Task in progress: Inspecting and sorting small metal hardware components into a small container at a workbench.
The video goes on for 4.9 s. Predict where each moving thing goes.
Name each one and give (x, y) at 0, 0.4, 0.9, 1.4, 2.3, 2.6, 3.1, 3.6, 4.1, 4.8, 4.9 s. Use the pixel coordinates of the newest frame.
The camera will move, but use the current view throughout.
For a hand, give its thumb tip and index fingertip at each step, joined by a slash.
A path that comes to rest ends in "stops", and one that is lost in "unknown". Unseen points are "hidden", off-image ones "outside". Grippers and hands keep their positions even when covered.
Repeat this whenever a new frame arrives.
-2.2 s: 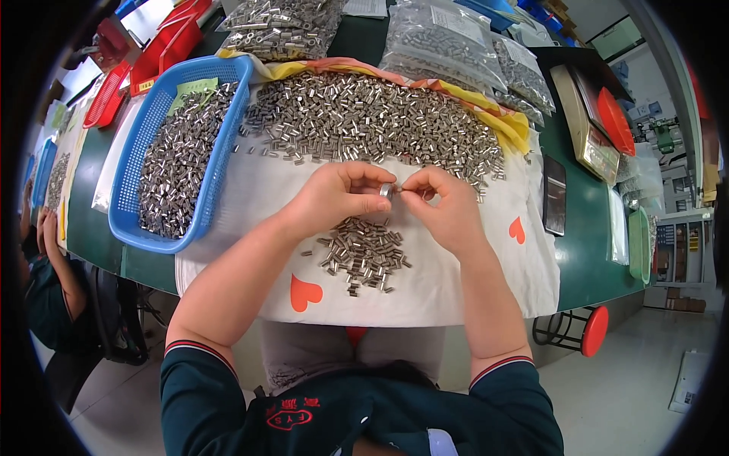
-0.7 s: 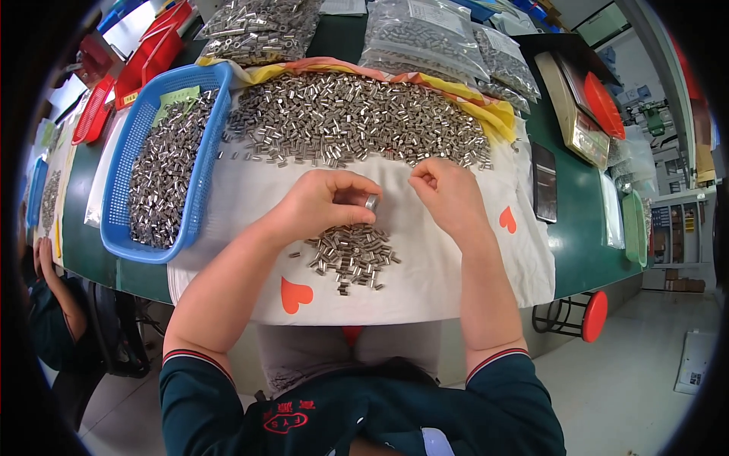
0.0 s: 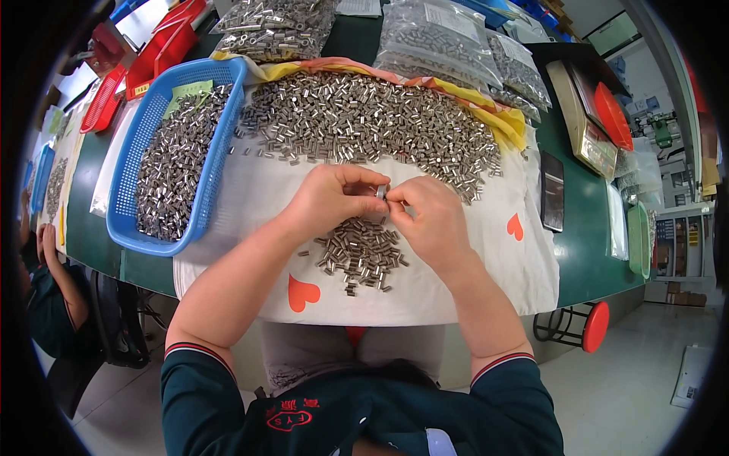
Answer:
round steel ring gauge: (382, 192) (379, 195) (385, 211) (386, 200) (379, 190) (387, 213) (381, 191) (374, 191) (381, 212) (384, 201) (381, 188)
small metal sleeve: hidden hidden hidden (421, 161) (385, 194) hidden hidden hidden hidden hidden hidden
small metal sleeve: hidden hidden hidden hidden hidden (425, 168) (396, 181) (382, 195) hidden hidden hidden
small metal sleeve: hidden hidden hidden hidden hidden hidden hidden hidden hidden (404, 164) (401, 182)
left hand: (377, 205)/(383, 182) (380, 209)/(384, 185) (382, 228)/(389, 205) (381, 220)/(389, 195) (380, 205)/(385, 183) (381, 227)/(391, 203) (380, 206)/(387, 185) (370, 205)/(375, 183) (380, 227)/(388, 204) (380, 217)/(388, 193) (380, 206)/(388, 182)
right hand: (396, 203)/(399, 199) (397, 203)/(399, 194) (423, 167)/(424, 158) (422, 172)/(423, 166) (398, 202)/(398, 195) (424, 181)/(423, 175) (404, 185)/(403, 182) (386, 202)/(389, 197) (409, 191)/(411, 182) (408, 171)/(409, 168) (405, 187)/(405, 180)

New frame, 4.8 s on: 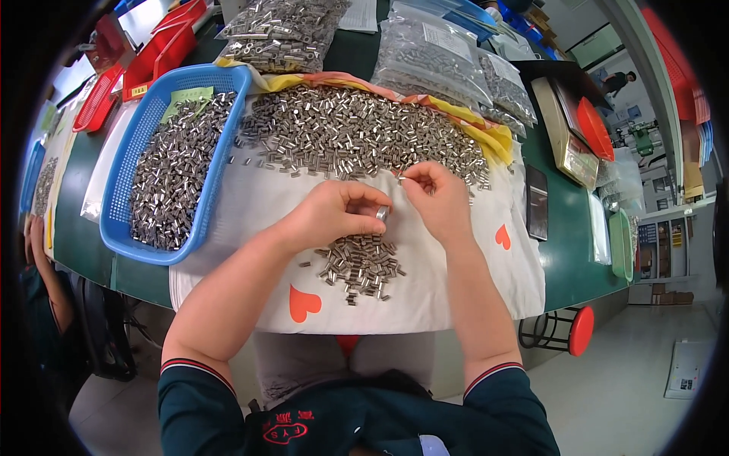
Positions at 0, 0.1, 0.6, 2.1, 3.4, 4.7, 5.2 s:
round steel ring gauge: (383, 213) (381, 201) (377, 199) (379, 201) (378, 198) (379, 224) (380, 223)
small metal sleeve: (401, 178) (399, 196) (382, 204) hidden hidden hidden hidden
left hand: (379, 228)/(386, 206) (380, 218)/(386, 195) (375, 213)/(381, 190) (378, 212)/(384, 193) (379, 215)/(386, 193) (377, 240)/(383, 217) (377, 239)/(383, 216)
right hand: (405, 185)/(405, 182) (402, 200)/(403, 194) (389, 210)/(391, 205) (391, 212)/(394, 206) (400, 202)/(401, 198) (450, 214)/(455, 204) (438, 202)/(441, 196)

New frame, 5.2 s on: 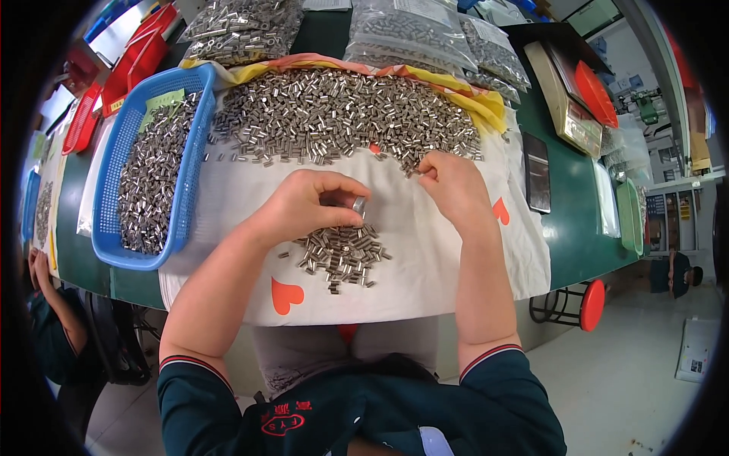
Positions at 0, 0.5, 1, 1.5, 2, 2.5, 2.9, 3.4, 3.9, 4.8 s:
round steel ring gauge: (359, 205) (353, 190) (356, 185) (351, 184) (348, 184) (347, 184) (349, 182) (355, 181) (351, 182) (358, 180)
small metal sleeve: hidden (405, 173) (361, 189) (355, 188) (356, 188) (353, 187) (354, 185) (360, 184) stops
left hand: (356, 222)/(362, 198) (351, 208)/(358, 184) (354, 201)/(361, 175) (351, 198)/(357, 174) (347, 198)/(351, 171) (347, 197)/(348, 172) (350, 196)/(351, 171) (355, 194)/(355, 172) (350, 196)/(353, 171) (356, 190)/(363, 171)
right hand: (423, 177)/(426, 170) (412, 184)/(413, 179) (373, 193)/(371, 187) (366, 194)/(368, 191) (368, 192)/(368, 186) (366, 190)/(366, 185) (364, 190)/(364, 184) (367, 191)/(372, 187) stops

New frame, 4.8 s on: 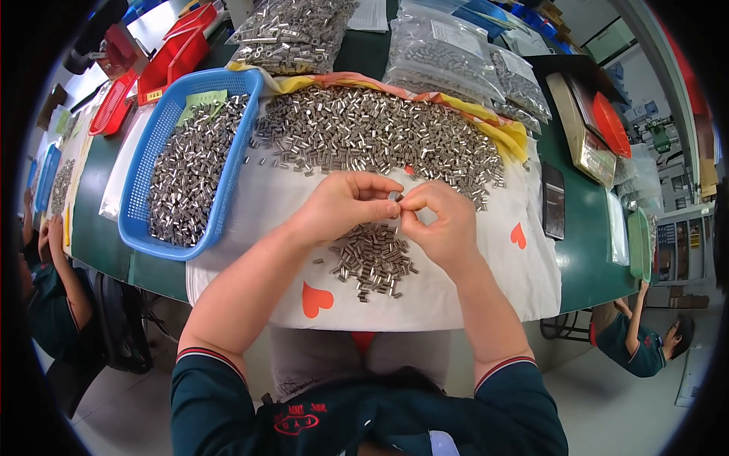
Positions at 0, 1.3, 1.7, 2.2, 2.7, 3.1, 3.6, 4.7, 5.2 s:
round steel ring gauge: (395, 197) (517, 264) (519, 262) (522, 274) (501, 287) (412, 243) (385, 247) (402, 240) (414, 209)
left hand: (394, 206)/(400, 190) (518, 265)/(519, 259) (519, 262)/(521, 253) (523, 271)/(525, 265) (497, 288)/(503, 286) (414, 254)/(422, 242) (384, 263)/(390, 226) (400, 257)/(409, 224) (407, 233)/(415, 204)
right hand: (406, 211)/(409, 208) (516, 264)/(517, 258) (527, 263)/(529, 254) (527, 271)/(531, 266) (532, 169)/(531, 168) (526, 172)/(527, 167) (418, 254)/(410, 241) (406, 242)/(413, 232) (455, 193)/(452, 192)

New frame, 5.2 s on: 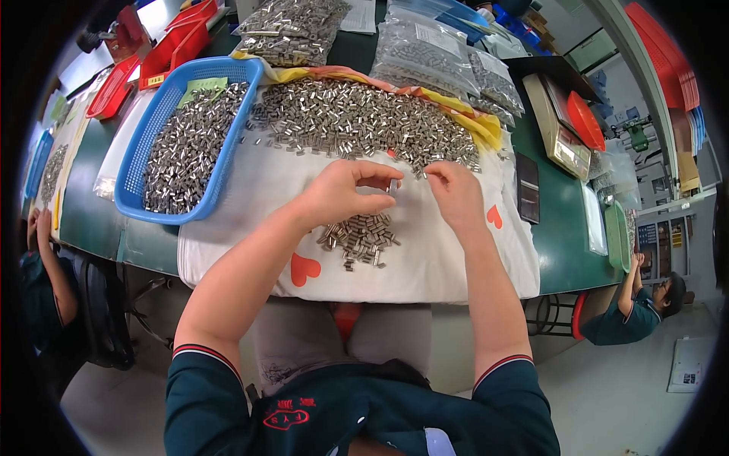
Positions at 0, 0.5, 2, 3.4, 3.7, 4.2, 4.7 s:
round steel ring gauge: (394, 186) (392, 209) (382, 201) (382, 185) (380, 188) (387, 210) (383, 181)
left hand: (388, 206)/(395, 182) (381, 221)/(395, 200) (375, 214)/(389, 194) (374, 196)/(386, 173) (375, 200)/(387, 177) (381, 222)/(393, 202) (377, 193)/(387, 172)
right hand: (432, 176)/(429, 175) (417, 179)/(417, 177) (422, 172)/(423, 168) (395, 191)/(394, 185) (390, 194)/(393, 189) (396, 169)/(397, 161) (398, 183)/(396, 179)

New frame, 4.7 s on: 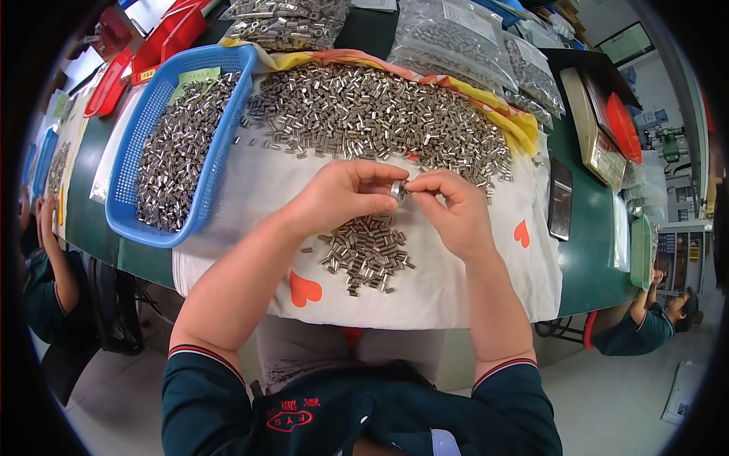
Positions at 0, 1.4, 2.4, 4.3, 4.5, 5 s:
round steel ring gauge: (399, 190) (397, 218) (399, 201) (401, 208) (399, 197) (397, 188)
small metal sleeve: hidden hidden hidden hidden (413, 160) (403, 192)
left hand: (391, 205)/(405, 178) (389, 230)/(407, 206) (394, 214)/(406, 188) (392, 226)/(408, 202) (394, 213)/(407, 188) (391, 201)/(401, 176)
right hand: (417, 194)/(414, 189) (443, 192)/(443, 189) (413, 210)/(416, 198) (420, 167)/(422, 157) (418, 170)/(419, 162) (410, 195)/(411, 190)

